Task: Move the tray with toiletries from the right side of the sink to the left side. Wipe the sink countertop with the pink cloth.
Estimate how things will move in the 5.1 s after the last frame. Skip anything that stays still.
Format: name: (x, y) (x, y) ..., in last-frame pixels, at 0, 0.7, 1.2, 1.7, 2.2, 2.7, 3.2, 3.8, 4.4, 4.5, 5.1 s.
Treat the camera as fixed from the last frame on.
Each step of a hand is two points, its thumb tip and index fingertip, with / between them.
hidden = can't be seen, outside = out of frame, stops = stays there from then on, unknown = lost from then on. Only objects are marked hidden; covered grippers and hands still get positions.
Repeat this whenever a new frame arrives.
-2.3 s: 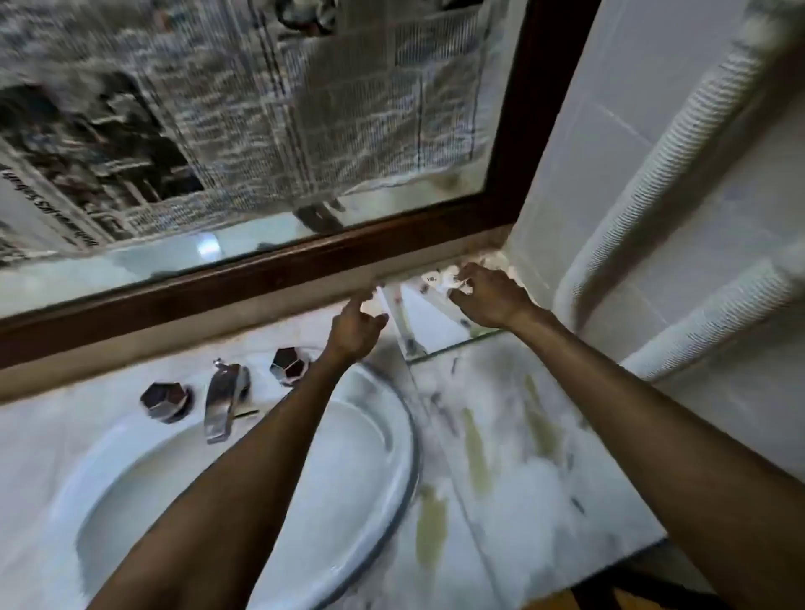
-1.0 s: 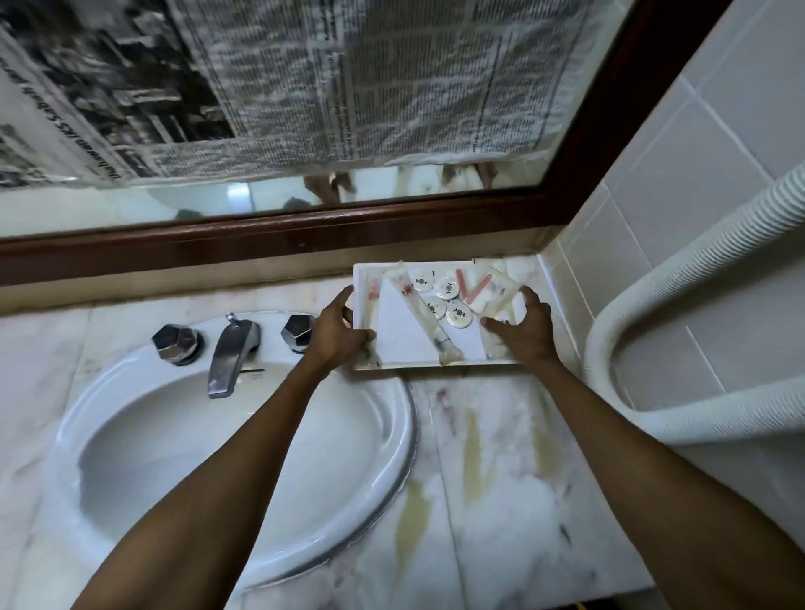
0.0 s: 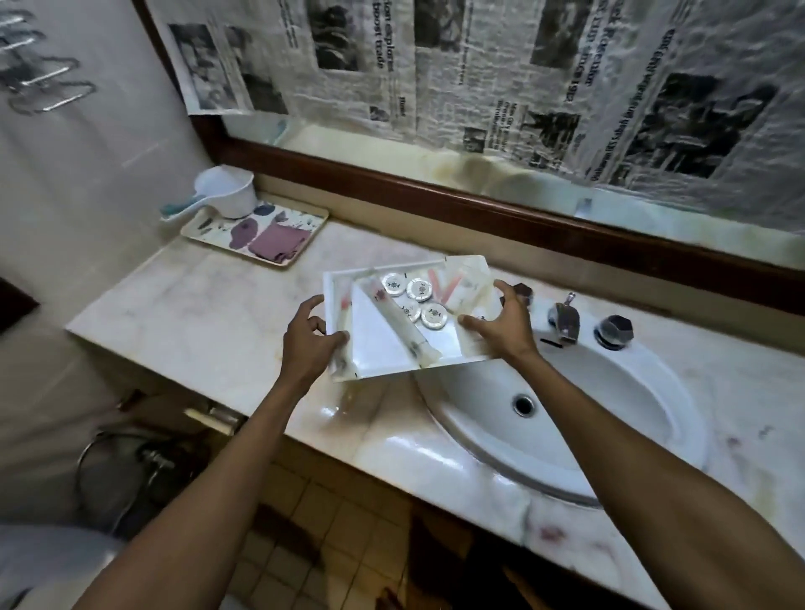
white tray with toiletries: (410, 317) (233, 305) (167, 302) (156, 306) (157, 295) (162, 274) stops
pink cloth: (278, 241) (278, 241) (278, 241) (278, 241) (278, 241) (278, 241) (278, 241) (311, 206) (351, 265) (354, 267) (351, 236)
left hand: (342, 336)/(327, 298) (172, 336)/(143, 313) (113, 336)/(83, 322) (108, 335)/(77, 326) (100, 320)/(80, 323) (184, 248)/(186, 245) (271, 227)/(264, 227) (315, 197)/(317, 180) (339, 278)/(344, 269) (343, 276)/(353, 264) (360, 248)/(369, 237)
right hand: (460, 322)/(493, 287) (270, 287)/(292, 257) (192, 293)/(213, 241) (189, 302)/(196, 247) (190, 281)/(198, 249) (255, 236)/(264, 228) (340, 256)/(358, 252) (358, 261)/(375, 257) (416, 301)/(437, 302) (413, 304)/(438, 303) (443, 299)/(468, 295)

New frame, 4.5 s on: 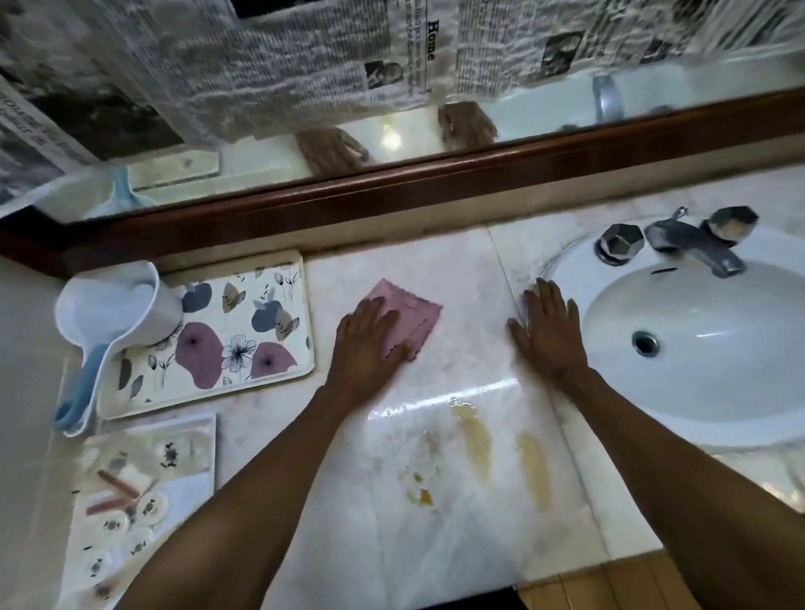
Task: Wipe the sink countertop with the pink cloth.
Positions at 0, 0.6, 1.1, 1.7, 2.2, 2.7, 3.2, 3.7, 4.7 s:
pink cloth: (402, 317) (353, 272) (428, 302) (493, 268) (505, 246) (481, 277) (410, 335) (404, 379) (412, 486)
left hand: (405, 341)/(394, 313) (380, 282)/(375, 259) (442, 331)/(455, 304) (513, 289)/(521, 266) (531, 262)/(534, 244) (516, 296)/(510, 271) (439, 350)/(434, 324) (434, 393)/(427, 363) (449, 517)/(446, 475)
right hand: (514, 321)/(529, 299) (544, 295)/(564, 271) (551, 294)/(565, 271) (563, 292)/(570, 271) (562, 296)/(568, 275) (560, 295)/(568, 275) (558, 318)/(567, 293) (558, 359)/(564, 325) (560, 366)/(565, 334)

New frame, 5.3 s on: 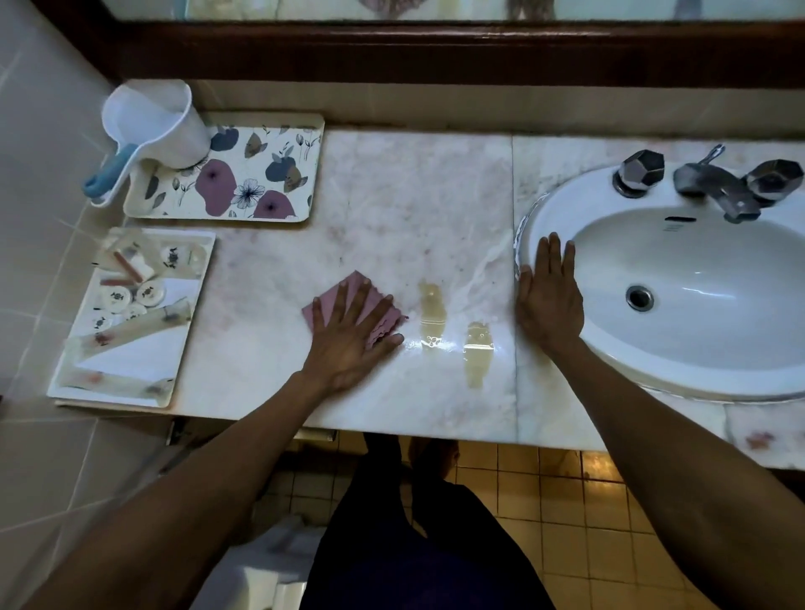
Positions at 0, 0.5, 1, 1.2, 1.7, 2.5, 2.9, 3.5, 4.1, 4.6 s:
pink cloth: (353, 311) (349, 273) (409, 275) (405, 332) (417, 313) (372, 289) (376, 334) (437, 360) (426, 326) (468, 369)
left hand: (393, 333)/(386, 294) (378, 284)/(379, 261) (436, 287)/(441, 272) (419, 369)/(436, 334) (431, 330)/(429, 288) (385, 300)/(388, 268) (389, 349)/(405, 321) (446, 382)/(447, 344) (455, 334)/(415, 294) (484, 384)/(488, 346)
right hand: (530, 268)/(547, 242) (530, 270)/(547, 245) (531, 267)/(548, 244) (531, 267)/(548, 244) (531, 267)/(548, 243) (532, 274)/(543, 253) (549, 307)/(557, 273) (575, 333)/(573, 298) (584, 339)/(571, 295) (586, 342)/(572, 297)

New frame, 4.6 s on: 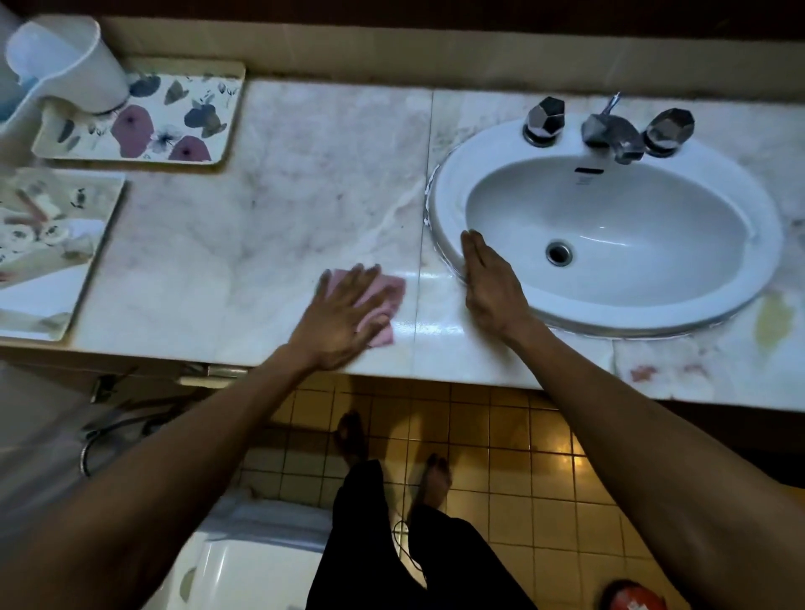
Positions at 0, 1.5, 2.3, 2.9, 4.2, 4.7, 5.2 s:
pink cloth: (365, 304) (229, 241) (140, 287) (281, 261) (468, 321) (586, 373) (720, 357)
left hand: (379, 319)/(387, 283) (252, 243)/(241, 215) (161, 289)/(151, 259) (313, 268)/(291, 235) (498, 330)/(479, 290) (614, 397)/(608, 349) (760, 375)/(736, 336)
right hand: (482, 281)/(470, 236) (287, 233)/(296, 205) (252, 245)/(261, 213) (350, 253)/(354, 236) (575, 298)/(581, 306) (679, 311)/(660, 316) outside

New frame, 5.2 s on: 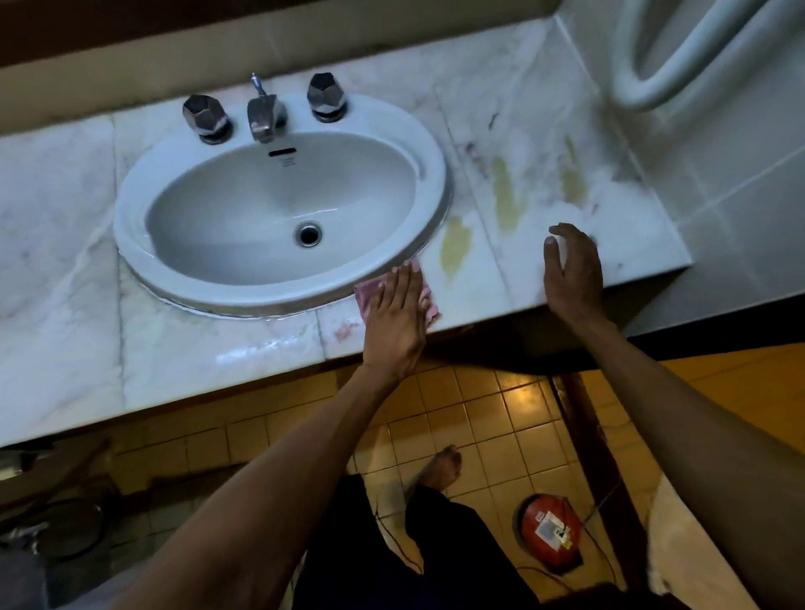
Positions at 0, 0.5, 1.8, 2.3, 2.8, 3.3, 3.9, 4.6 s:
pink cloth: (396, 296) (459, 238) (484, 288) (482, 195) (505, 217) (519, 254) (535, 270) (575, 162)
left hand: (422, 302)/(412, 271) (483, 237)/(469, 216) (506, 303)/(502, 262) (507, 189)/(485, 182) (520, 233)/(532, 202) (537, 274)/(545, 235) (556, 293)/(562, 252) (601, 170)/(600, 154)
right hand: (552, 242)/(549, 235) (567, 258)/(570, 247) (572, 278)/(577, 252) (602, 241)/(619, 227) (599, 227)/(629, 217) (604, 230)/(630, 219) (604, 251)/(627, 228) (630, 227)/(649, 217)

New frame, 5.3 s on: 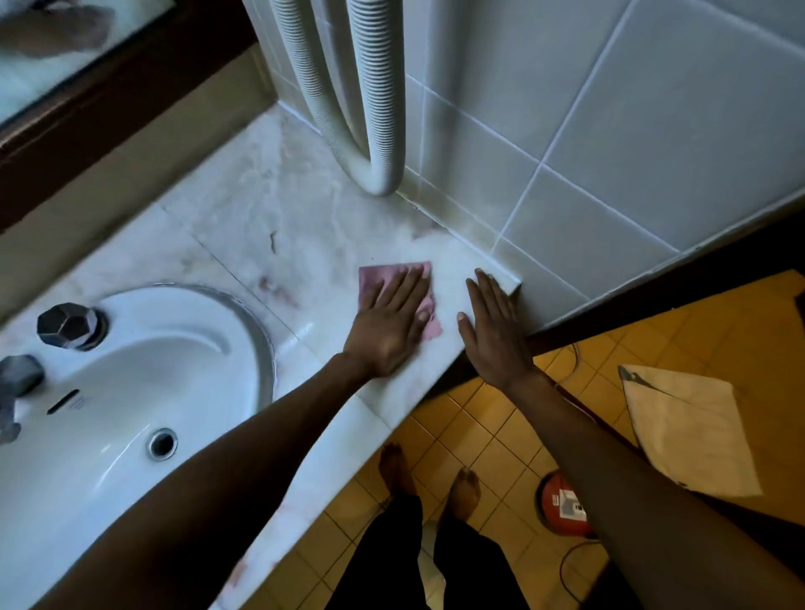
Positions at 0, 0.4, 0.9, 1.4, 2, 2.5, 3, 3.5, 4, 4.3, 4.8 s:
pink cloth: (399, 299) (375, 253) (432, 316) (359, 323) (218, 229) (166, 219) (210, 169) (205, 187) (264, 129) stops
left hand: (421, 312)/(421, 275) (401, 260)/(384, 230) (447, 337)/(452, 299) (386, 334)/(370, 299) (243, 233)/(218, 209) (193, 224)/(182, 203) (228, 174)/(219, 149) (222, 199)/(220, 172) (283, 137)/(279, 112) (276, 134)/(277, 110) (279, 143)/(280, 118)
right hand: (462, 314)/(472, 280) (472, 325)/(479, 292) (512, 338)/(509, 310) (432, 326)/(437, 290) (333, 265)/(338, 236) (283, 212)/(293, 187) (292, 199)/(302, 173) stops

